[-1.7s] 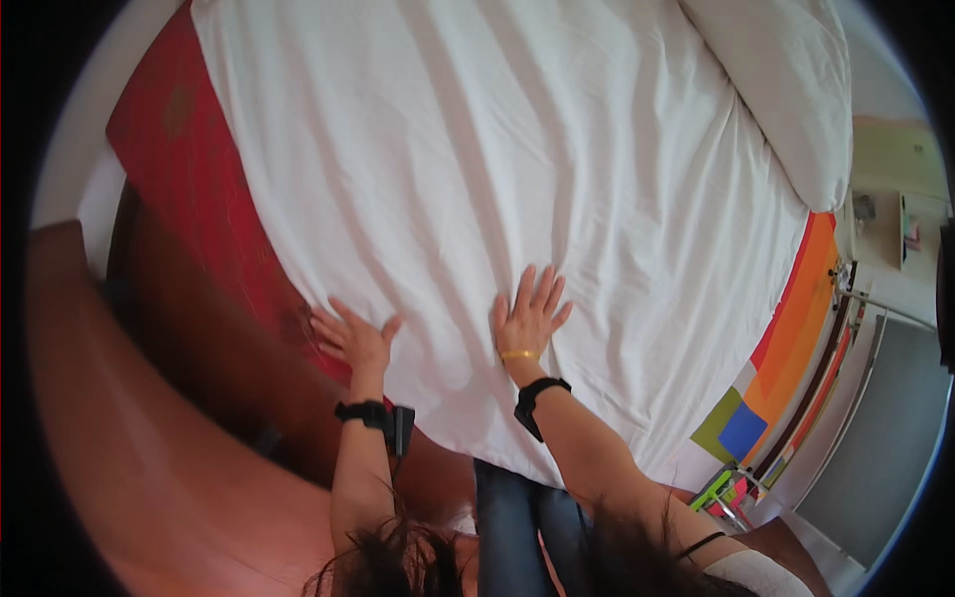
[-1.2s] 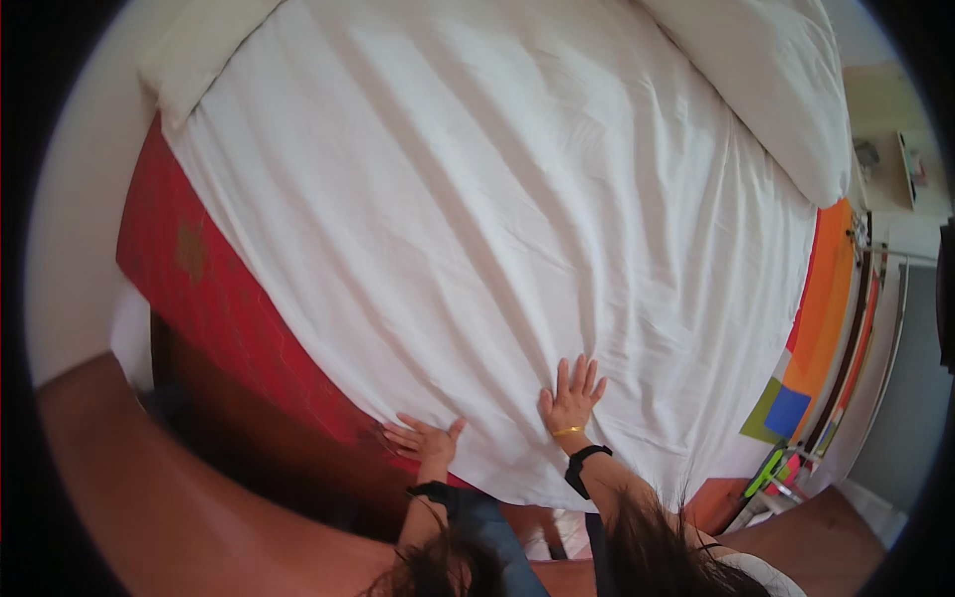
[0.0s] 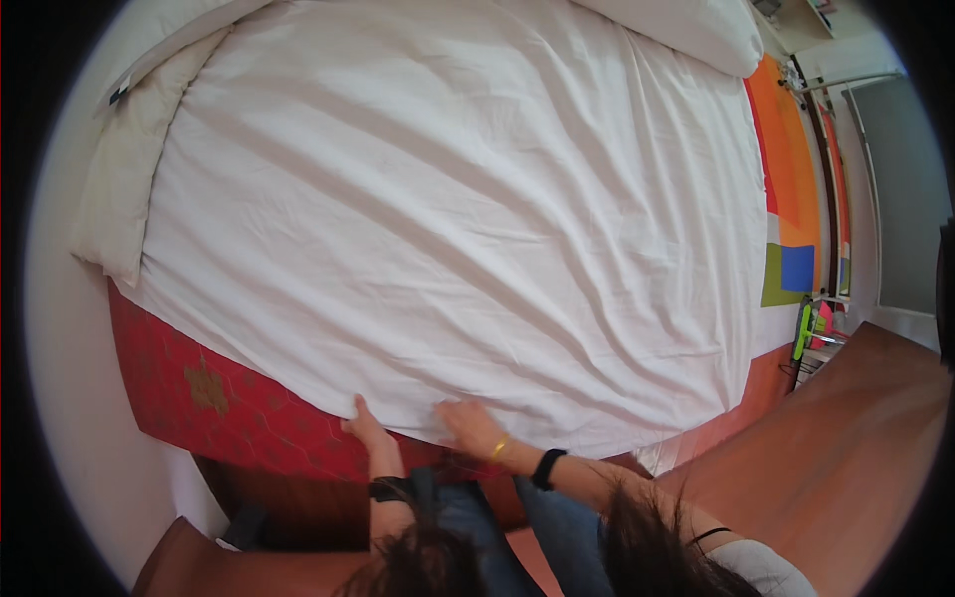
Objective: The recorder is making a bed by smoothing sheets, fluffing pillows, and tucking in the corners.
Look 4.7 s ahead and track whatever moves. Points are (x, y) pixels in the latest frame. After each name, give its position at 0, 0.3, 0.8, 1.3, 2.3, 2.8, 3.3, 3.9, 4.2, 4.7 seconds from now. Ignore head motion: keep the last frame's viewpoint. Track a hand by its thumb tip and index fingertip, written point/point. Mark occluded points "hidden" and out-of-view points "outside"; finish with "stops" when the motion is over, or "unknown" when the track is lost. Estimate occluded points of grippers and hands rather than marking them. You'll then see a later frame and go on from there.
white bed sheet: (455, 224) (416, 228) (352, 242) (337, 246) (408, 280) (389, 298) (387, 304) (411, 304) (405, 290) (336, 255)
left hand: (357, 395)/(345, 407) (278, 364)/(286, 361) (263, 436)/(268, 436) (277, 447)/(284, 447) (256, 449)/(273, 445) (307, 459)/(313, 460) (305, 449)/(326, 443) (350, 448)/(350, 450) (350, 452)/(353, 452) (270, 420)/(255, 426)
right hand: (443, 441)/(436, 405) (373, 417)/(368, 394) (353, 466)/(350, 462) (363, 478)/(358, 474) (416, 445)/(422, 442) (524, 433)/(523, 438) (538, 428)/(533, 438) (526, 429)/(522, 434) (533, 435)/(538, 440) (518, 395)/(543, 380)

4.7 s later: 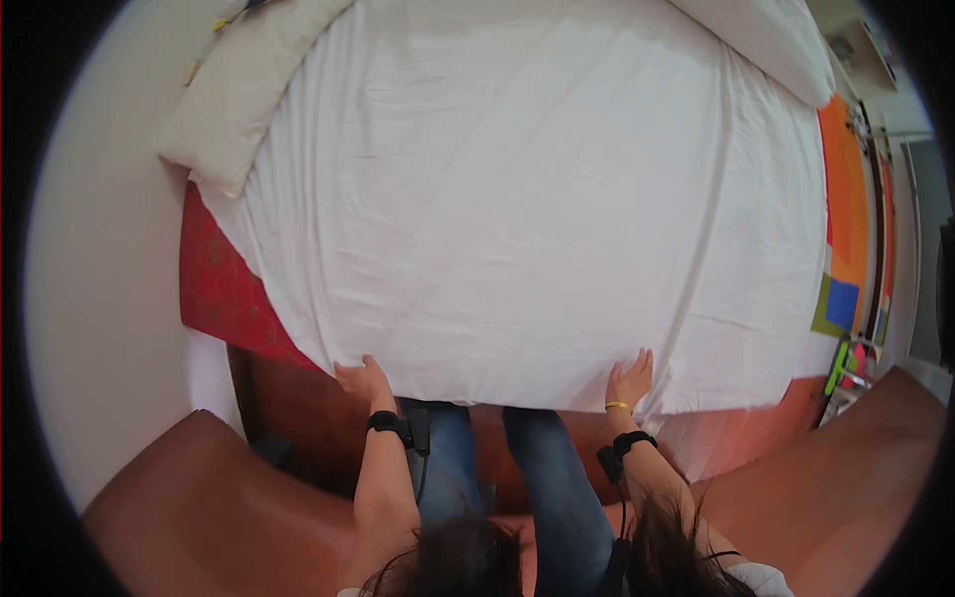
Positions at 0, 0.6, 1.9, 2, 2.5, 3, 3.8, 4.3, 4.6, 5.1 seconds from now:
white bed sheet: (530, 194) (251, 167) (251, 167) (251, 167) (246, 158) (223, 162) (260, 219) (280, 234) (288, 253) (285, 251)
cream pillow: (246, 90) (246, 90) (385, 74) (306, 118) stops
left hand: (360, 358)/(339, 364) (299, 250)/(270, 232) (272, 232)/(258, 211) (247, 222)/(236, 206) (231, 191)/(216, 168) (169, 265)/(183, 263) (178, 323)/(177, 321) (217, 339)/(216, 352) (215, 345)/(219, 350) (202, 338)/(204, 342)
right hand: (620, 364)/(645, 352) (379, 283)/(379, 260) (567, 115)/(572, 105) (445, 153)/(447, 134) (251, 253)/(252, 228) (217, 262)/(218, 256) (218, 339)/(218, 330) (292, 368)/(290, 363) (282, 393)/(281, 390) (281, 386)/(283, 384)

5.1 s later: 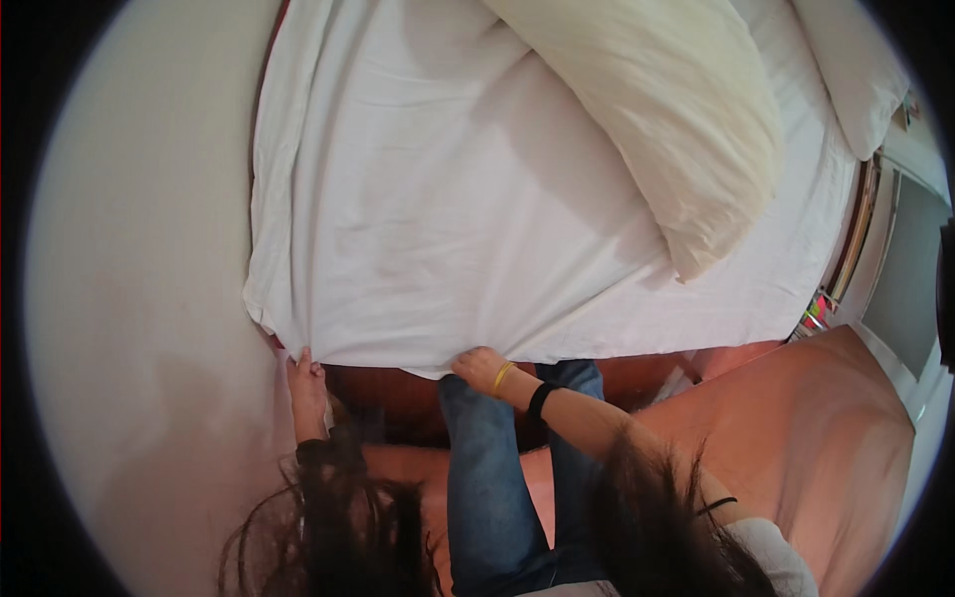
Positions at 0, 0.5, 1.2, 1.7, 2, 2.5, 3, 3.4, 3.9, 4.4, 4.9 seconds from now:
white bed sheet: (507, 209) (489, 193) (440, 193) (470, 175) (458, 178) (458, 188) (446, 193) (457, 191) (431, 197) (435, 194) (446, 193)
left hand: (302, 346)/(304, 349) (318, 356)/(318, 358) (321, 355)/(322, 354) (339, 378)/(334, 375) (334, 387)/(329, 380) (322, 404)/(316, 394) (299, 363)/(282, 344) (304, 336)/(273, 323) (320, 364)/(295, 346) (308, 354)/(278, 351) (303, 349)/(274, 348)
right hand: (462, 373)/(463, 370) (432, 367)/(432, 362) (289, 320)/(282, 306) (280, 432)/(264, 423) (277, 428)/(257, 423) (300, 408)/(287, 401) (308, 391)/(296, 381) (323, 384)/(305, 373) (294, 326)/(270, 308) (279, 321)/(264, 300) (283, 316)/(269, 301)

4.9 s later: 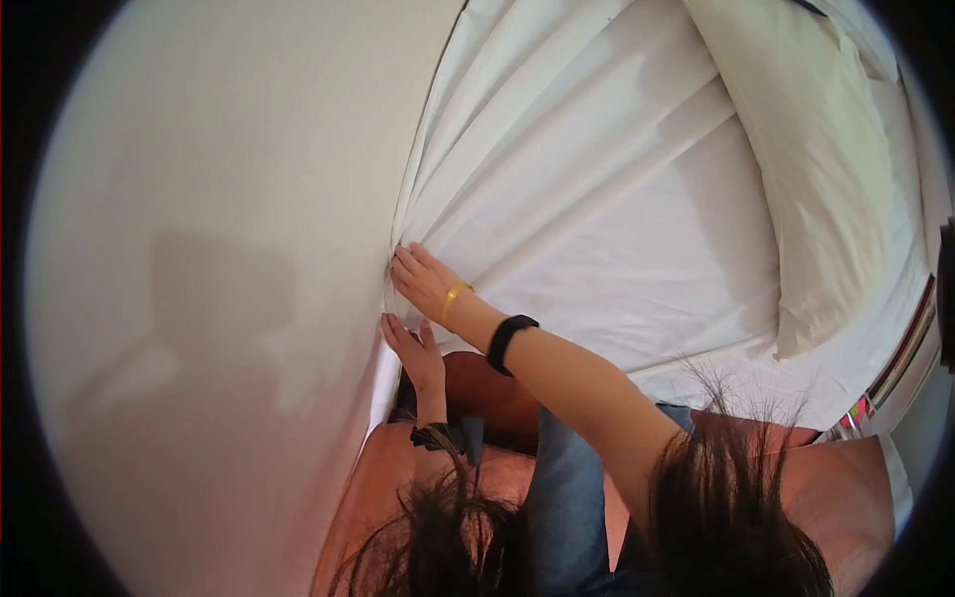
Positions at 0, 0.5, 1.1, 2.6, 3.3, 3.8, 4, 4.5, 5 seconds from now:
white bed sheet: (634, 224) (625, 229) (623, 231) (656, 253) (688, 164) (690, 142) (705, 140) stops
left hand: (423, 324)/(390, 314) (424, 338)/(393, 323) (405, 328)/(387, 311) (478, 356)/(478, 347) (608, 236)/(607, 189) (630, 128)/(614, 60) (628, 147)/(608, 72) (626, 158)/(601, 80) (627, 148)/(601, 66)
right hand: (416, 286)/(404, 266) (425, 329)/(403, 309) (415, 327)/(396, 305) (616, 394)/(617, 389) (667, 190)/(700, 160) (643, 78)/(673, 48) (640, 88)/(670, 57) (635, 98)/(665, 65) (628, 89)/(658, 57)

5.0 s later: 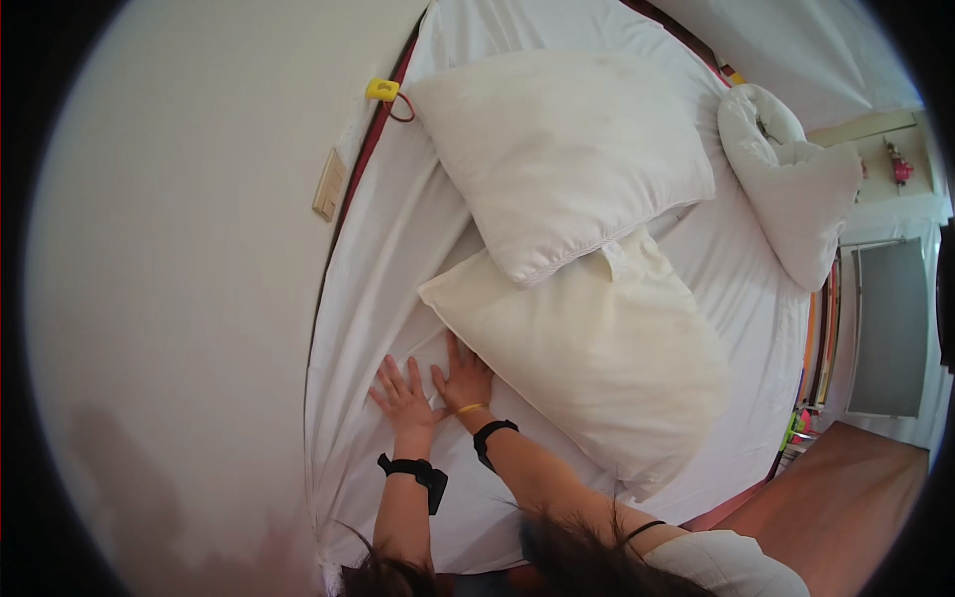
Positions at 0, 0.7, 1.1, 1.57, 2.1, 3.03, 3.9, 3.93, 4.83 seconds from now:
white bed sheet: (500, 403) (500, 403) (500, 403) (500, 403) (500, 403) (547, 252) (506, 248) (501, 251) (508, 241)
cream pillow: (604, 358) (623, 358) (734, 325) (743, 431) stops
white pillow: (555, 152) (555, 152) (555, 152) (566, 167) (738, 251) (731, 271) stops
left hand: (451, 410)/(415, 358) (457, 420)/(411, 357) (448, 427)/(403, 368) (452, 426)/(404, 367) (453, 423)/(405, 364) (457, 425)/(414, 365) (458, 409)/(417, 363) (456, 404)/(418, 362) (378, 276)/(355, 250)
right hand: (440, 368)/(460, 332) (518, 329)/(519, 306) (774, 283)/(792, 263) (603, 208)/(607, 240) (826, 261)/(823, 272) (456, 212)/(466, 228) (466, 297)/(490, 266) (468, 297)/(492, 266) unknown

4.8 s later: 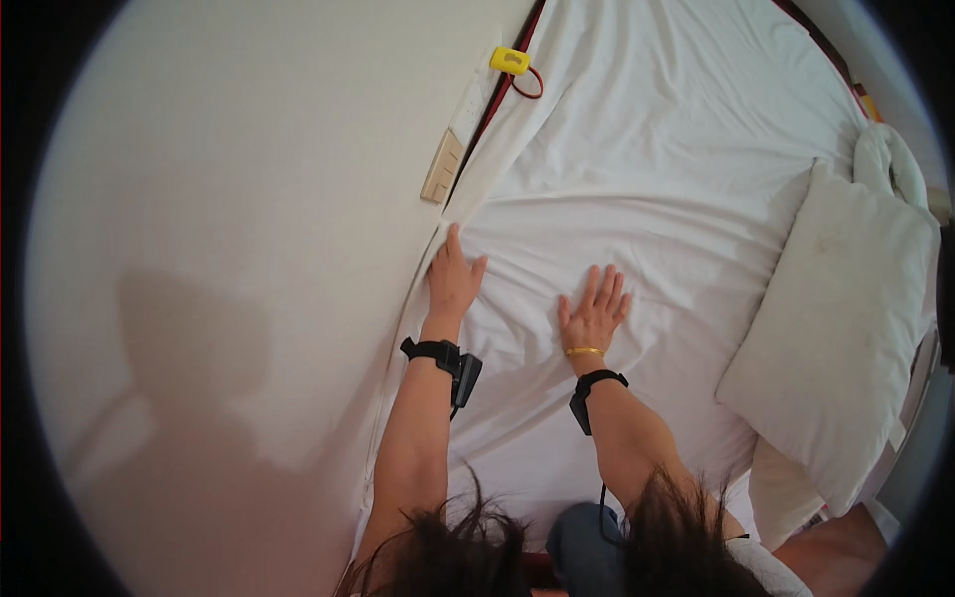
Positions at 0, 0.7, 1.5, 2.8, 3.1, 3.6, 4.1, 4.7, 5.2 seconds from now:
white bed sheet: (627, 239) (642, 227) (636, 229) (617, 244) (621, 246) (627, 231) (640, 216) (646, 214) (627, 225)
left hand: (479, 256)/(456, 225) (531, 197)/(506, 177) (507, 179)/(474, 155) (494, 289)/(459, 268) (512, 260)/(488, 223) (544, 219)/(534, 177) (555, 148)/(528, 113) (534, 120)/(500, 93) (520, 226)/(492, 186)

